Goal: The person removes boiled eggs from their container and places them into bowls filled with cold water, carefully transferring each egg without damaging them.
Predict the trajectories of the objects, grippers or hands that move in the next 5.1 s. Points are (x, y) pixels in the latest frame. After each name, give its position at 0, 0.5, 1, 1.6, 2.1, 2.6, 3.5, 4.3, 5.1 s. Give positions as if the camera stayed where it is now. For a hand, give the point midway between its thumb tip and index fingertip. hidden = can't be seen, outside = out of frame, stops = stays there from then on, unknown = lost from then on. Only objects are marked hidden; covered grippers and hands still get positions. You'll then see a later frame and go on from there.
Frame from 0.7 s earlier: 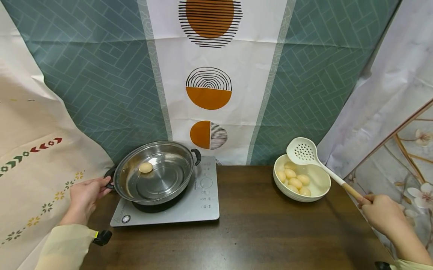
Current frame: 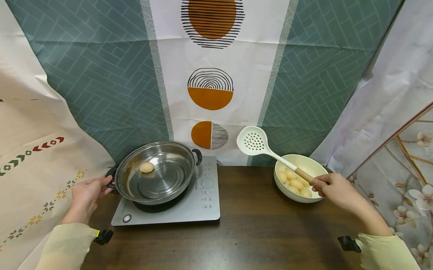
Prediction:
white slotted spoon with wooden handle: (277, 157) (231, 149) (199, 152) (184, 154) (176, 160) (172, 170) (173, 185) (179, 180) (190, 169)
light brown boiled egg: (147, 167) (147, 167) (147, 167) (147, 167) (147, 167) (139, 180) (143, 194) (148, 184) (160, 168)
right hand: (310, 184) (261, 172) (225, 172) (207, 176) (196, 181) (196, 188) (203, 197) (213, 192) (221, 185)

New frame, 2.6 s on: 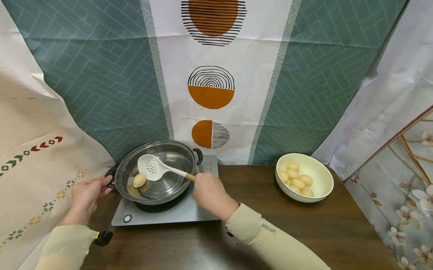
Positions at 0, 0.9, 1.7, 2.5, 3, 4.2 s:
white slotted spoon with wooden handle: (173, 170) (173, 186) (179, 181) (191, 169) (202, 163) (249, 154)
light brown boiled egg: (139, 180) (143, 194) (148, 184) (160, 168) (172, 160) (222, 145)
right hand: (197, 188) (205, 198) (215, 192) (222, 186) (235, 183) (281, 181)

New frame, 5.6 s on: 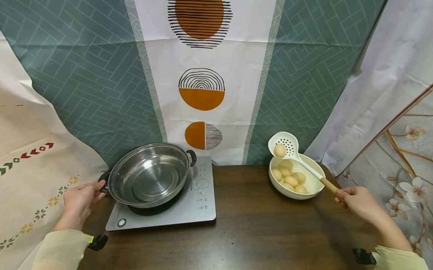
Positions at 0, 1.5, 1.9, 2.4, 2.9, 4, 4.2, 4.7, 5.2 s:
white slotted spoon with wooden handle: (305, 165) hidden hidden (328, 173) (319, 170) (261, 186) (262, 186) (259, 187) (252, 187)
light brown boiled egg: (279, 151) hidden (300, 173) stops

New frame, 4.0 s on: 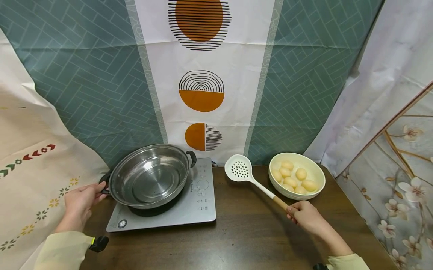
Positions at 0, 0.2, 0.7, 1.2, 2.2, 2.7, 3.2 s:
white slotted spoon with wooden handle: (261, 187) (262, 186) (259, 188) (252, 187) (241, 193) stops
right hand: (286, 213) (284, 214) (276, 213) (262, 213) (245, 223) (244, 221) (252, 208)

